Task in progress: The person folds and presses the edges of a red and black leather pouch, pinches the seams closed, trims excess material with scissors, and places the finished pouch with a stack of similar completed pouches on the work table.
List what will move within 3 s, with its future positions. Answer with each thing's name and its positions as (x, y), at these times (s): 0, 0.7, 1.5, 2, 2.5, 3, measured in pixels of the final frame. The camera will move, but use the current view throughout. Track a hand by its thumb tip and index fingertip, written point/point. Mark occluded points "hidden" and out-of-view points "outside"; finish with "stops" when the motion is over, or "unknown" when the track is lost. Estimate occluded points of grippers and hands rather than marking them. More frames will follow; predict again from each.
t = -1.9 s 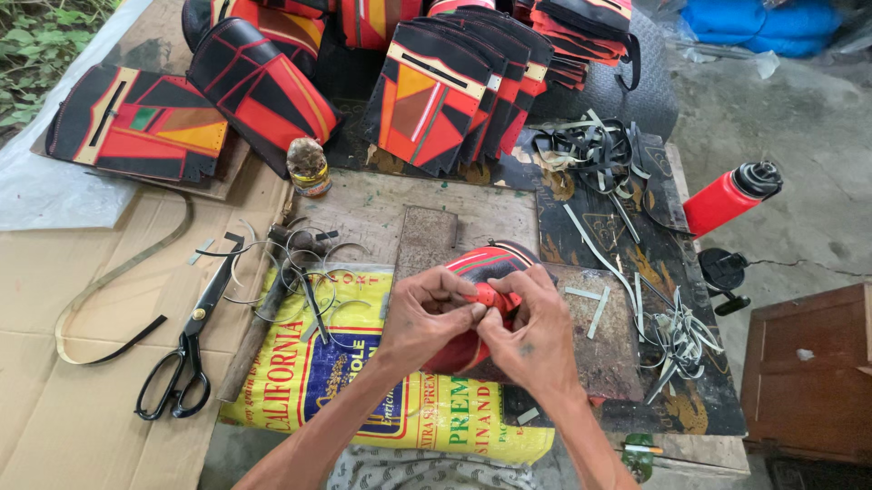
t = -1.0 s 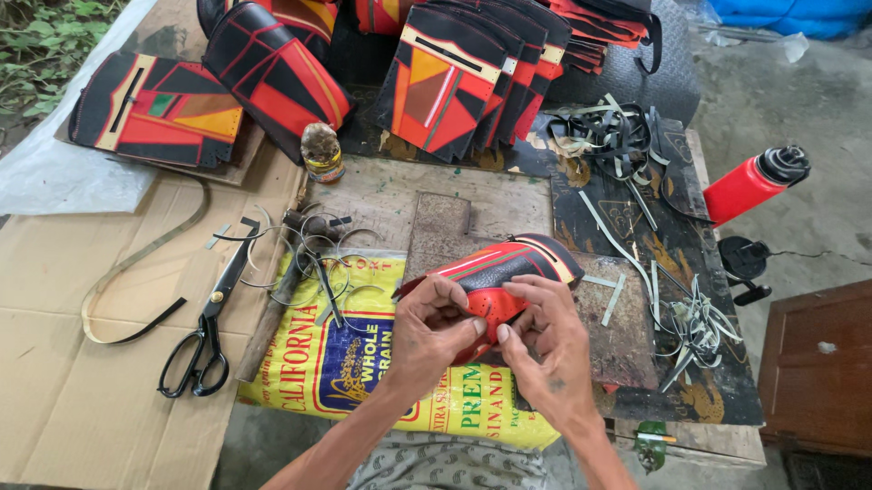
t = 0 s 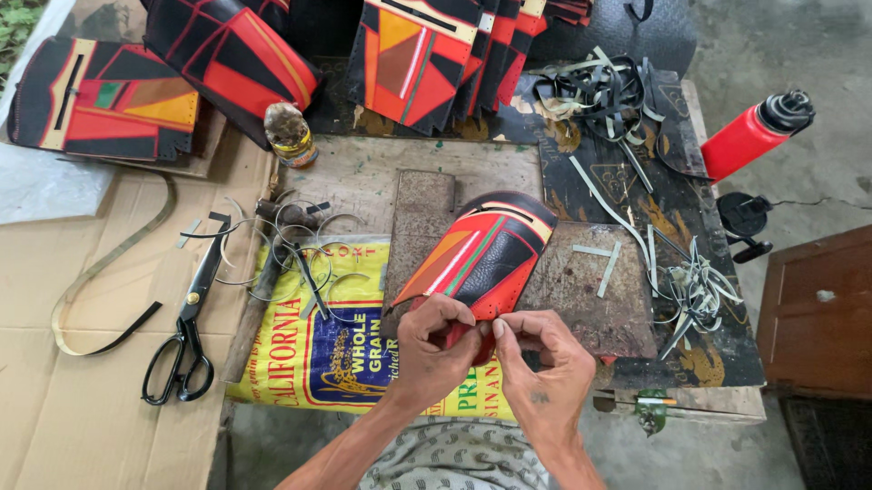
red and black leather pouch: (480, 265) (480, 264) (501, 254) (503, 258) (486, 257) (466, 261)
left hand: (476, 331)/(466, 324) (483, 331)/(464, 327) (458, 285)/(444, 271) (461, 285)/(449, 270) (466, 247)/(470, 215) (423, 272)/(424, 238)
right hand: (502, 325)/(501, 321) (504, 323)/(504, 321) (500, 297)/(499, 258) (505, 308)/(491, 268) (480, 266)/(491, 219) (492, 289)/(501, 240)

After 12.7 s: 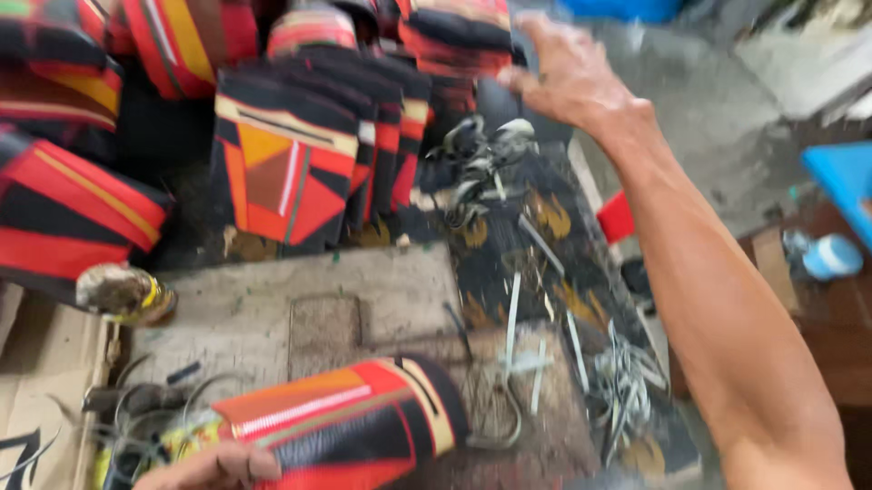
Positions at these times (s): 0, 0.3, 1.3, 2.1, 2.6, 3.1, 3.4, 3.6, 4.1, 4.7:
red and black leather pouch: hidden (338, 425) (331, 401) (326, 395) (329, 395) (336, 398) (341, 391) (337, 389) (349, 395) (342, 396)
short pale gray strip: (576, 351) (576, 351) (576, 351) (558, 333) (554, 313) (617, 281) hidden hidden hidden hidden
right hand: (511, 81)/(521, 28) (561, 246)/(556, 237) (519, 388)/(517, 372) (566, 341)/(570, 337) (565, 333)/(571, 327) (607, 301)/(614, 301) (536, 354)/(527, 344) (541, 364)/(538, 357) (601, 391)/(625, 355) (608, 416)/(613, 411)

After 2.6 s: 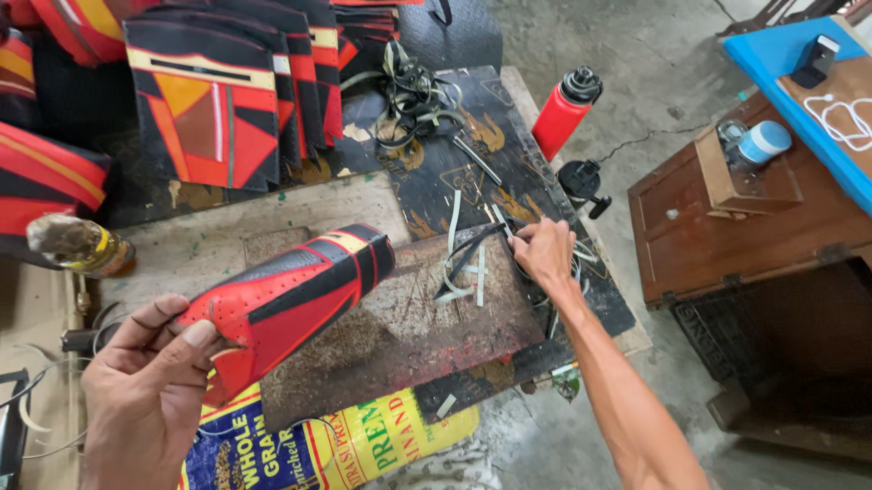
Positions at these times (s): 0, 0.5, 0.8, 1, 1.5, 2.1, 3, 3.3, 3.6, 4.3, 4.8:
red and black leather pouch: (286, 305) (290, 303) (294, 297) (291, 297) (302, 299) (296, 302) (335, 309) (317, 286) (330, 274) (307, 284) (301, 283)
short pale gray strip: (504, 226) (549, 181) hidden hidden hidden hidden hidden hidden hidden hidden hidden
left hand: (190, 329)/(179, 306) (196, 328)/(184, 300) (206, 316)/(197, 292) (201, 325)/(191, 300) (214, 323)/(203, 295) (209, 330)/(199, 302) (327, 287)/(318, 248) (314, 303)/(304, 260) (351, 391)/(313, 341) (347, 325)/(347, 308) (343, 321)/(344, 302)
right hand: (514, 241)/(520, 235) (542, 200)/(547, 198) (486, 260)/(476, 252) (489, 265)/(485, 259) (549, 283)/(567, 247) (559, 305)/(564, 302) (360, 295)/(341, 248) (373, 282)/(357, 238) (384, 267)/(373, 226) (366, 274)/(357, 227) (358, 282)/(348, 236)

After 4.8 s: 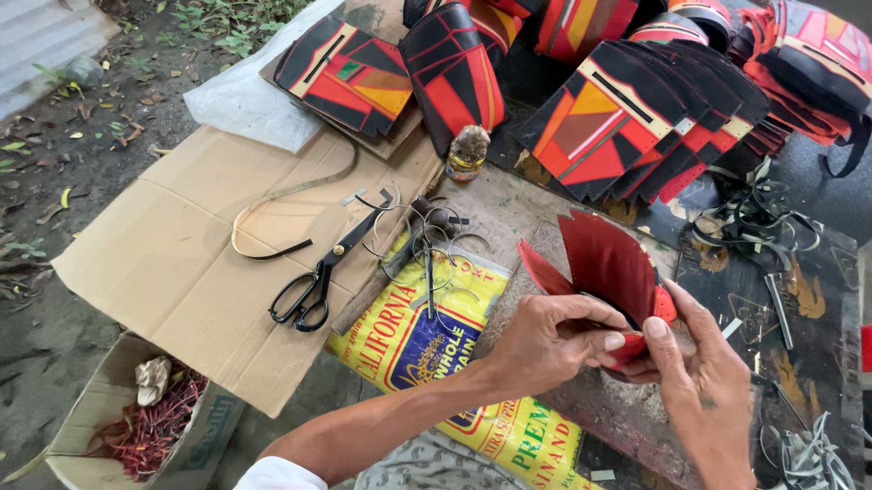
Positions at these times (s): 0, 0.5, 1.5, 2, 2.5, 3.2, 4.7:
red and black leather pouch: (602, 286) (591, 285) (595, 294) (593, 295) (594, 296) (603, 316) (594, 300)
left hand: (619, 339)/(626, 327) (589, 315)/(591, 304) (590, 325)/(570, 304) (588, 325)/(559, 311) (590, 323)/(564, 312) (589, 310)/(565, 286) (586, 310)/(567, 287)
right hand: (654, 323)/(662, 283) (643, 330)/(641, 287) (612, 334)/(618, 284) (606, 333)/(615, 286) (602, 331)/(609, 288) (611, 326)/(612, 283) (598, 318)/(607, 271)

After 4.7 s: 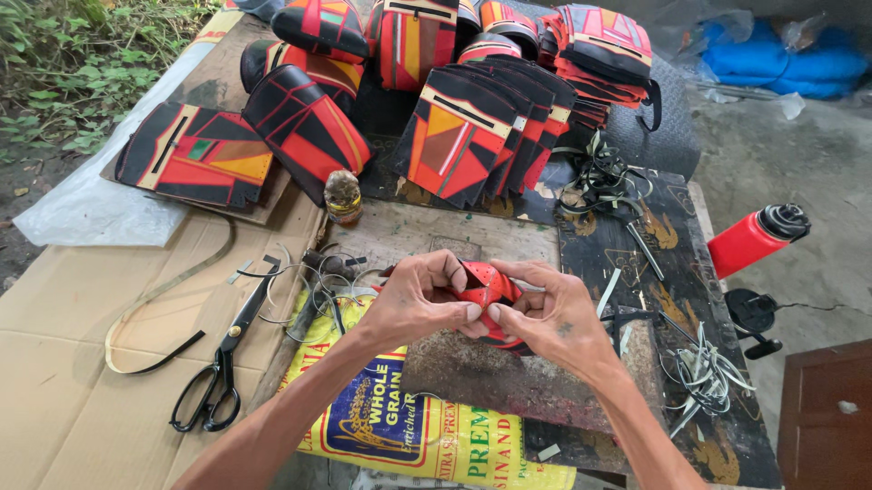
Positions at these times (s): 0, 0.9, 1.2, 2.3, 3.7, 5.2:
red and black leather pouch: (484, 297) (494, 293) (494, 299) (486, 363) stops
left hand: (477, 309)/(457, 293) (474, 310)/(469, 300) (493, 324)/(497, 305) (482, 352)/(493, 310) (484, 326)/(492, 305) (484, 316)/(490, 297)
right hand: (493, 312)/(490, 267) (499, 321)/(505, 259) (505, 316)/(506, 259) (506, 348)/(497, 301) (504, 333)/(491, 294) (501, 328)/(489, 286)

